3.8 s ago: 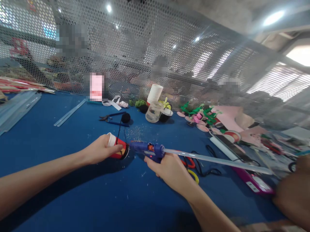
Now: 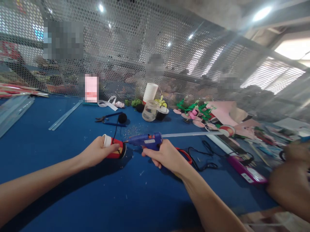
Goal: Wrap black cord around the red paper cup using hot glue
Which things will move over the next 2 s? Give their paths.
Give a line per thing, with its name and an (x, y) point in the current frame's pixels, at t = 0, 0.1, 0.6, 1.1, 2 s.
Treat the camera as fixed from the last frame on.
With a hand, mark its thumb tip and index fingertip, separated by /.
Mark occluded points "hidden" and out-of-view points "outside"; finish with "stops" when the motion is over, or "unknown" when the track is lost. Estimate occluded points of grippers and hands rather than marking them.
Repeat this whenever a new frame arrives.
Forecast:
blue hot glue gun: (148, 141) (151, 139) (155, 132) (156, 136) (156, 136)
black cord: (116, 130) (116, 130) (116, 130) (117, 131) (131, 138)
left hand: (121, 146)/(114, 154) (120, 142)/(115, 151) (121, 143)/(114, 153) (123, 149)/(116, 156) (123, 147)/(120, 152)
right hand: (145, 151)/(146, 157) (147, 147)/(151, 151) (155, 133)/(156, 140) (116, 137)/(118, 147) (131, 124)/(133, 130)

